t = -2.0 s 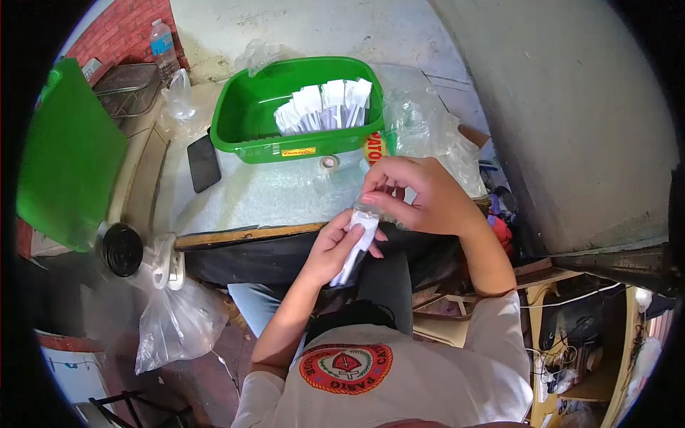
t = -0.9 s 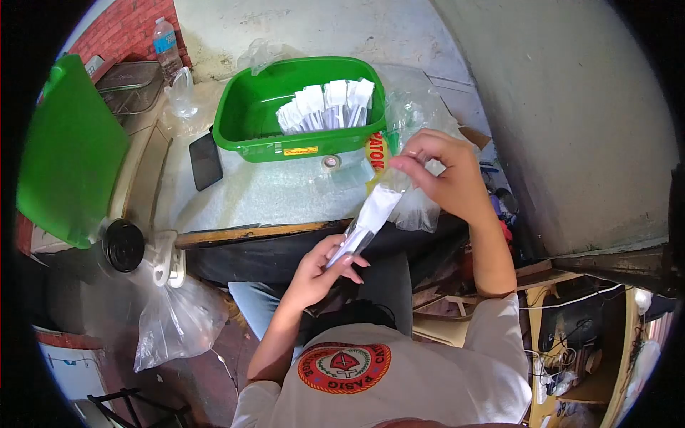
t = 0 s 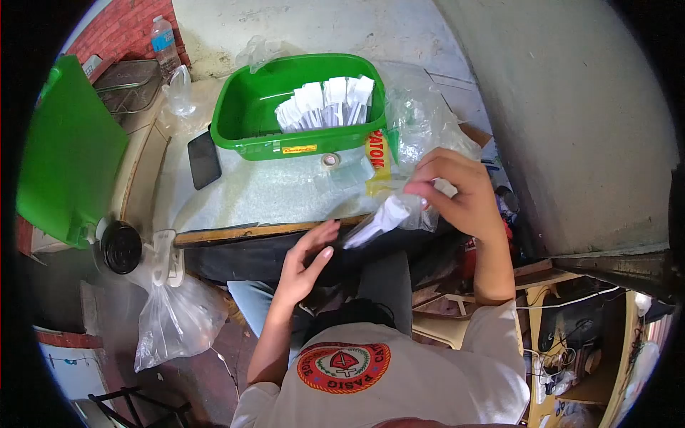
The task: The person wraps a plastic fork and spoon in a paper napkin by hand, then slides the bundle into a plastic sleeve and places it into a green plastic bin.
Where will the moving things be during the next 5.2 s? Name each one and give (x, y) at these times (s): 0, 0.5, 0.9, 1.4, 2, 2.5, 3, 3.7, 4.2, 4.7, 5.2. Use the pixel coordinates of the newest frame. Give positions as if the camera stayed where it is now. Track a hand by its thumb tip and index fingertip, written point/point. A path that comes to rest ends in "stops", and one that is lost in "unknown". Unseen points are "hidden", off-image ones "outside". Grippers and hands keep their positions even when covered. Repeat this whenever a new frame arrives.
napkin-wrapped cutlery in clear sleeve: (380, 220) (371, 257) (370, 256) (367, 260) (363, 247) (338, 248) (336, 248) (355, 244) (348, 245) (297, 244) (288, 261)
left hand: (333, 253)/(331, 223) (382, 259)/(385, 238) (380, 261)/(377, 242) (381, 266)/(370, 233) (373, 257)/(356, 234) (331, 250)/(316, 228) (339, 254)/(324, 234) (334, 260)/(335, 249) (331, 257)/(330, 243) (283, 264)/(277, 251) (275, 282)/(269, 271)
right hand: (414, 187)/(417, 181) (400, 222)/(398, 212) (396, 219)/(400, 206) (385, 215)/(390, 197) (363, 234)/(367, 221) (349, 275)/(349, 243) (361, 259)/(359, 245) (387, 241)/(368, 232) (371, 244)/(360, 235) (323, 198)/(323, 186) (277, 148)/(275, 156)

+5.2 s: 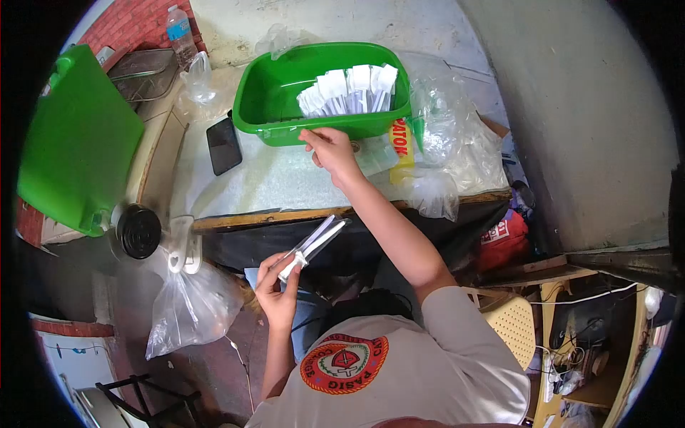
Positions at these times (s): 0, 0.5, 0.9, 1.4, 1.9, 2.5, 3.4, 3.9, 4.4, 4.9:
napkin-wrapped cutlery in clear sleeve: (311, 246) (319, 253) (325, 250) (331, 232) (344, 200) (348, 201) (349, 200) (349, 199) (344, 201) (343, 200)
small strip of clear tape: hidden (300, 123) (302, 117) (309, 107) (333, 185) (340, 190) (341, 188) (344, 190) hidden hidden
left hand: (298, 268)/(292, 256) (305, 270)/(302, 259) (310, 267)/(307, 256) (316, 248)/(312, 233) (330, 212)/(324, 189) (337, 215)/(332, 189) stops
right hand: (302, 133)/(300, 141) (307, 120)/(311, 123) (303, 109)/(308, 114) (307, 100)/(312, 105) (341, 179)/(347, 179) (357, 196)/(356, 193) (356, 194)/(356, 190) (360, 199)/(365, 191) (358, 208)/(361, 202) (356, 207)/(360, 199)

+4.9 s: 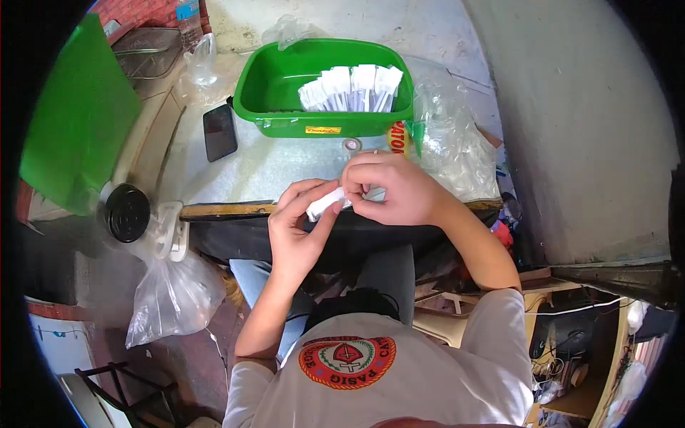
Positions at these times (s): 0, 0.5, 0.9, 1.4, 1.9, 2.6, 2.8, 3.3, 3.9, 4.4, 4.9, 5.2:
napkin-wrapped cutlery in clear sleeve: (344, 196) (344, 194) (345, 192) (344, 195) (346, 198) (348, 195) (349, 196) (352, 194) (351, 196) (362, 202) (374, 215) (373, 218)
left hand: (339, 207)/(337, 183) (335, 204)/(333, 183) (333, 203)/(330, 181) (339, 205)/(337, 181) (339, 206)/(339, 187) (335, 205)/(333, 193) (336, 207)/(333, 193) (341, 207)/(338, 189) (339, 210)/(334, 190) (342, 216)/(343, 196) (349, 237)/(351, 215) (349, 237)/(353, 212)
right hand: (357, 204)/(362, 197) (356, 199)/(360, 193) (362, 192)/(369, 186) (354, 199)/(360, 193) (353, 195)/(360, 192) (356, 190)/(366, 185) (359, 194)/(367, 186) (362, 193)/(373, 184) (370, 187)/(394, 169) (381, 201)/(381, 176) (392, 214)/(388, 188) (390, 218)/(388, 194)

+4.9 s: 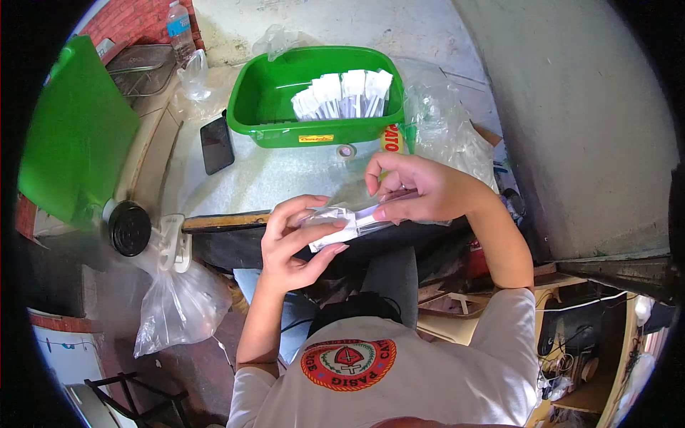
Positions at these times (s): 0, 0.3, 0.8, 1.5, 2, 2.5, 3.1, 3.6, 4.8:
napkin-wrapped cutlery in clear sleeve: (362, 221) (361, 225) (351, 219) (345, 209) (354, 208) (379, 231) (372, 236) (370, 229) (375, 235)
left hand: (340, 244)/(339, 223) (340, 244)/(340, 220) (329, 218)/(326, 198) (307, 192)/(319, 188) (323, 207)/(318, 191) (374, 249)/(371, 221) (367, 220)/(366, 213) (367, 211)/(364, 206) (369, 206)/(369, 202)
right hand: (379, 220)/(374, 194) (378, 224)/(375, 200) (374, 230)/(363, 207) (386, 230)/(381, 197) (398, 213)/(401, 197) (402, 198)/(411, 196) (395, 204)/(402, 204) (392, 205)/(399, 205) (388, 210)/(388, 201)

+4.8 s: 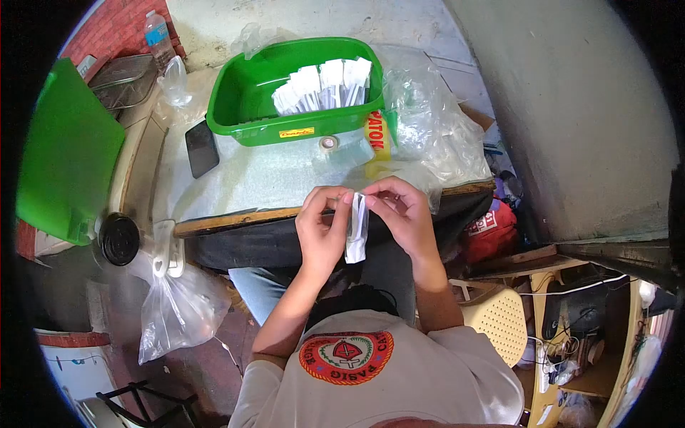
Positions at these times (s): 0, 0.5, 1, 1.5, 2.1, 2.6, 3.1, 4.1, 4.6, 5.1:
napkin-wrapped cutlery in clear sleeve: (356, 227) (350, 234) (352, 224) (364, 226) (337, 231) (329, 245) (341, 111) (359, 80) stops
left hand: (349, 197)/(349, 193) (344, 195)/(342, 191) (361, 217)/(367, 208) (356, 244)/(359, 226) (315, 220)/(313, 208) (320, 226)/(328, 227) (314, 248)/(305, 217) outside (329, 406)/(351, 406) (339, 392)/(361, 392)
right hand: (368, 200)/(368, 191) (365, 200)/(364, 192) (371, 182)/(371, 173) (380, 205)/(379, 202) (357, 249)/(356, 236) (347, 234)/(345, 215) (357, 86)/(361, 71) (437, 88)/(438, 81) (420, 139)/(422, 126) (437, 110)/(441, 99)

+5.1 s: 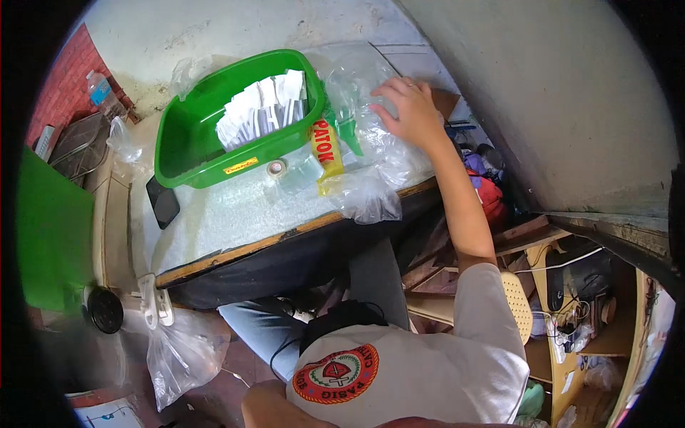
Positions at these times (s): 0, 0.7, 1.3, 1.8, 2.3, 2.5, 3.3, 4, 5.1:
large crumpled clear plastic bag: (375, 116) (376, 128) (403, 122) (395, 126) stops
left hand: outside outside (366, 118)/(362, 104) (346, 102)/(353, 93) (342, 123)/(348, 93) (342, 126)/(353, 89) stops
right hand: (379, 107)/(380, 94) (352, 102)/(353, 86) (353, 144)/(358, 119) (374, 119)/(375, 101) (372, 118)/(382, 100) (375, 113)/(379, 103) (361, 115)/(356, 100) (359, 108)/(355, 100) (360, 119)/(350, 100)

